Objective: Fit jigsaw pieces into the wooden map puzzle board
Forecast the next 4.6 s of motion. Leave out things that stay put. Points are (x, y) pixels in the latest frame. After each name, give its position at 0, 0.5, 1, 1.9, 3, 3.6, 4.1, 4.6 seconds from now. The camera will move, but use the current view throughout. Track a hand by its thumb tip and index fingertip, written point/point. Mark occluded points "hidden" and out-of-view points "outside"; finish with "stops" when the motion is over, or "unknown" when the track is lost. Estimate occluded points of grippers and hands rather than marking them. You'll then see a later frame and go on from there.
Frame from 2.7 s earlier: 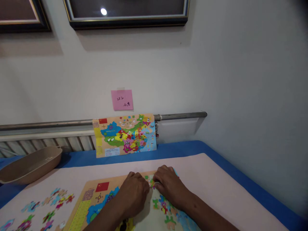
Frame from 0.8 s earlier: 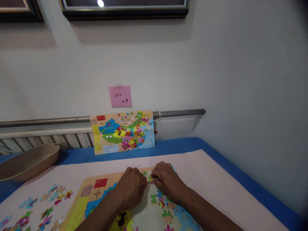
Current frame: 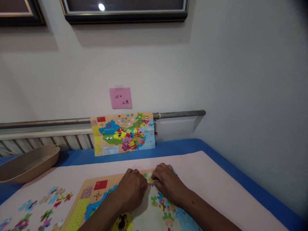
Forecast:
left hand: (142, 186)/(140, 193) (141, 187)/(139, 194) (141, 186)/(140, 194) (142, 187)/(140, 193) (139, 188)/(139, 194) (138, 187)/(140, 193) (138, 185)/(142, 191) (140, 181)/(144, 187)

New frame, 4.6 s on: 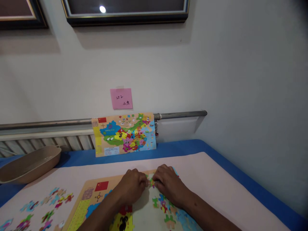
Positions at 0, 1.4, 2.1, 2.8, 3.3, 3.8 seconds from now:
left hand: (141, 183)/(145, 189) (140, 186)/(142, 193) (140, 186)/(140, 193) stops

